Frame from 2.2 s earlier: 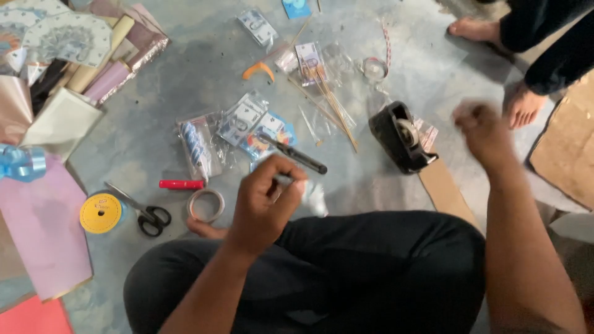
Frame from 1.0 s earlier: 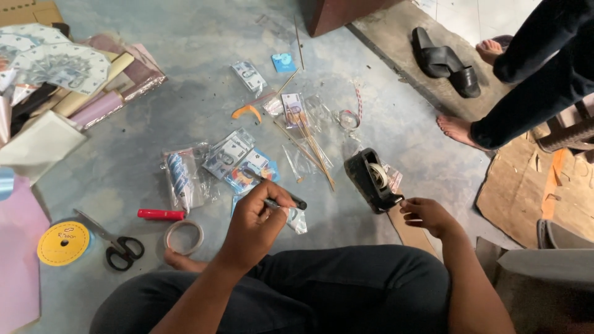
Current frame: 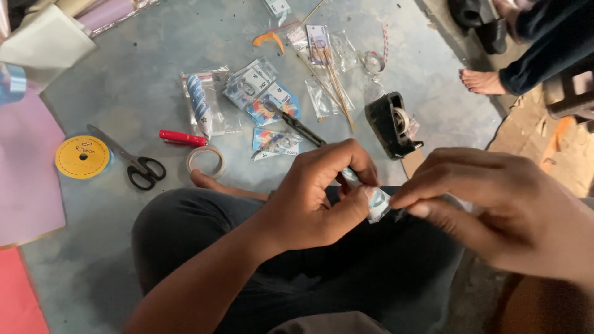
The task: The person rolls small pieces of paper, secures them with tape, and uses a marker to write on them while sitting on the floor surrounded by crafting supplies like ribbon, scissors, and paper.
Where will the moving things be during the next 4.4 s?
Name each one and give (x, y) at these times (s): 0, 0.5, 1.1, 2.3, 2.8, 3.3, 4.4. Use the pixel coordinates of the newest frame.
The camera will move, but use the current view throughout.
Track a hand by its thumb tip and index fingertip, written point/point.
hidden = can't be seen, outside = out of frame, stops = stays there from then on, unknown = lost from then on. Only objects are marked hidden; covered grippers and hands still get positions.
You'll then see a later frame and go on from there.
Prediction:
banknote rolled into a cone: (374, 201) (367, 213) (379, 226) (364, 176) (349, 118) (370, 104) (330, 126)
stack of nested banknote cones: (274, 145) (274, 145) (274, 145) hidden hidden (282, 142) (314, 134)
left hand: (369, 189)/(368, 188) (362, 199)/(357, 197) (368, 207)/(379, 192) (358, 180)/(363, 167) (340, 133)/(339, 109) (269, 147)/(271, 134) (301, 148)/(303, 127)
right hand: (414, 214)/(391, 207) (383, 205)/(373, 181) (405, 208)/(410, 197) (380, 169)/(371, 169) (349, 130)/(352, 106) (365, 113)/(371, 94) (322, 138)/(328, 111)

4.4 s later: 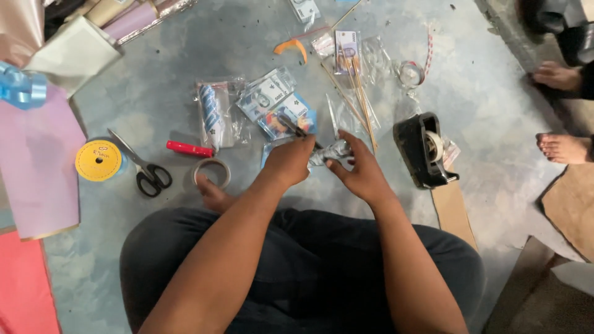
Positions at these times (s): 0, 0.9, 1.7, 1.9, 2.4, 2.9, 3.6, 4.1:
stack of nested banknote cones: (320, 156) (312, 194) stops
grey 2000 banknote in clear sleeve: (265, 95) (274, 85) (406, 156) (369, 152) (365, 149) (357, 150) (365, 154) (377, 159)
grey 2000 banknote in clear sleeve: hidden hidden (285, 96) (263, 90) stops
left hand: (306, 168)/(312, 145) (256, 95)/(258, 91) (273, 100)/(284, 85) (272, 128)/(273, 104) (363, 147)/(360, 150) (350, 144)/(353, 138) (360, 135)/(364, 125) (366, 146)/(369, 138)
right hand: (328, 162)/(339, 132) (325, 149)/(335, 151) (403, 154)/(412, 153) (390, 150)/(391, 153) (374, 147)/(380, 133) (392, 180)/(397, 156) (390, 155)/(393, 150) (386, 156)/(399, 160)

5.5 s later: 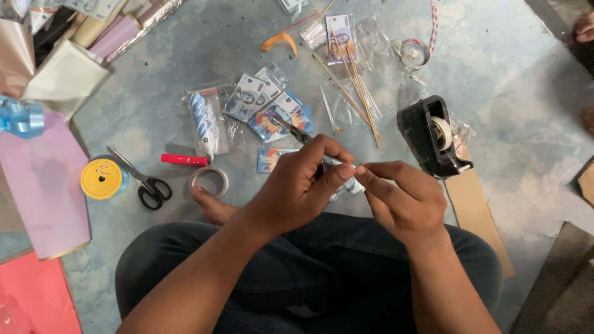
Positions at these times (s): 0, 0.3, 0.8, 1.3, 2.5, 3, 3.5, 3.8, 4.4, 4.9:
grey 2000 banknote in clear sleeve: (346, 176) (356, 176) (364, 199) (342, 197) (312, 220) (295, 232) (331, 267) (333, 312) outside outside
left hand: (344, 170)/(348, 163) (343, 169)/(347, 162) (351, 181)/(355, 173) (322, 187)/(324, 183) (289, 177)/(294, 176) (275, 185)/(286, 181) (314, 238)/(324, 243) (319, 284)/(323, 285) outside outside
right hand: (360, 179)/(351, 172) (352, 180)/(353, 164) (363, 194)/(366, 180) (466, 135)/(473, 120) (477, 170)/(473, 175) (466, 176)/(462, 179) (469, 174)/(470, 176) (413, 269)/(396, 265) outside/(342, 320) (365, 282)/(353, 242)

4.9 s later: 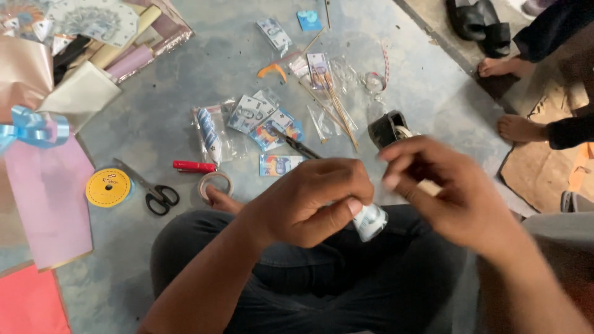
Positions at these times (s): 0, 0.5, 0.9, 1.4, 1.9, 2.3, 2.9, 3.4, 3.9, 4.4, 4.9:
stack of nested banknote cones: (313, 180) (313, 180) (315, 189) (323, 166) (336, 141) (330, 138) (332, 133) (341, 133) stops
grey 2000 banknote in clear sleeve: (368, 221) (366, 160) (362, 151) (355, 145) (354, 123) (344, 125) (341, 119) (361, 112) (355, 116) (355, 121) (353, 123)
left hand: (357, 199)/(364, 207) (348, 151)/(355, 135) (302, 191)/(303, 176) (316, 179)/(314, 162) (336, 159)/(335, 151) (333, 154)/(331, 141) (344, 152)/(336, 134) (339, 143)/(341, 128) (346, 142)/(343, 128) (336, 142)/(336, 134) (343, 136)/(341, 133)
right hand: (392, 180)/(380, 159) (384, 147)/(366, 152) (366, 145)/(360, 144) (363, 142)/(357, 140) (361, 137)/(354, 112) (347, 140)/(343, 125) (331, 142)/(340, 124) (353, 127)/(360, 113) (343, 131)/(358, 107) (344, 130)/(348, 116) (342, 132)/(345, 117)

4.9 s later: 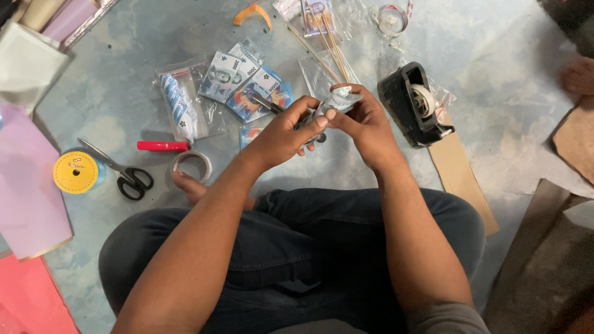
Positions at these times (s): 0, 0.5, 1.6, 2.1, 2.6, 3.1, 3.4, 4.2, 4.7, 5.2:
stack of nested banknote cones: (317, 116) (320, 116) (317, 122) (317, 124) (305, 116) (304, 120) (294, 146) (288, 156) (290, 178) (290, 178)
grey 2000 banknote in clear sleeve: (342, 98) (348, 98) (344, 107) (340, 104) (323, 101) (319, 109) hidden hidden hidden hidden
grey 2000 banknote in clear sleeve: (218, 76) (218, 76) (218, 76) (218, 76) (218, 76) hidden hidden (223, 71) (229, 80) (327, 161)
left hand: (325, 119)/(325, 113) (328, 127)/(324, 111) (331, 124)/(332, 120) (327, 122)/(329, 117) (319, 137)/(318, 97) (314, 135)/(312, 87) (305, 146)/(292, 109) (233, 98)/(208, 67) (232, 86)/(215, 65) (296, 144)/(317, 151)
right hand: (325, 112)/(332, 89) (335, 116)/(347, 78) (331, 123)/(344, 93) (333, 123)/(343, 85) (323, 118)/(319, 99) (305, 131)/(314, 114) (305, 136)/(314, 123) (288, 170)/(292, 145) (297, 142)/(305, 111) (337, 136)/(334, 100)

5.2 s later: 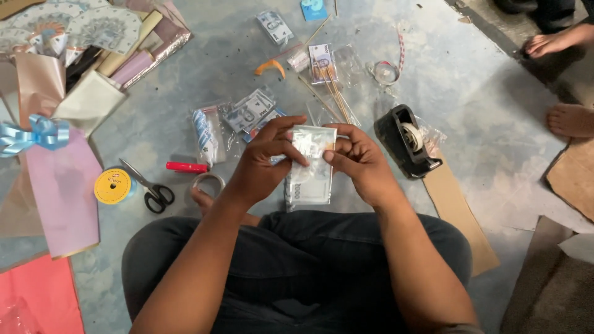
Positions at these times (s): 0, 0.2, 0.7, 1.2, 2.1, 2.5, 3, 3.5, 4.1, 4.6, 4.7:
grey 2000 banknote in clear sleeve: (311, 165) (314, 151) (316, 168) (305, 157) (313, 151) (311, 149) (320, 157) (318, 158) (318, 154) stops
left hand: (293, 160)/(308, 164) (304, 140)/(300, 119) (315, 154)/(320, 149) (311, 129)/(314, 127) (302, 131)/(312, 133) (300, 132)/(309, 129) (315, 146)/(321, 142) (314, 145)/(317, 146) (309, 145)/(315, 143) (307, 142)/(309, 145) (306, 139)/(307, 141)
right hand: (328, 156)/(326, 128) (332, 148)/(337, 131) (336, 138)/(333, 127) (319, 154)/(315, 153) (327, 145)/(340, 143) (342, 140)/(342, 127) (336, 150)/(328, 142) (330, 158)/(323, 150) (325, 156)/(322, 145) stops

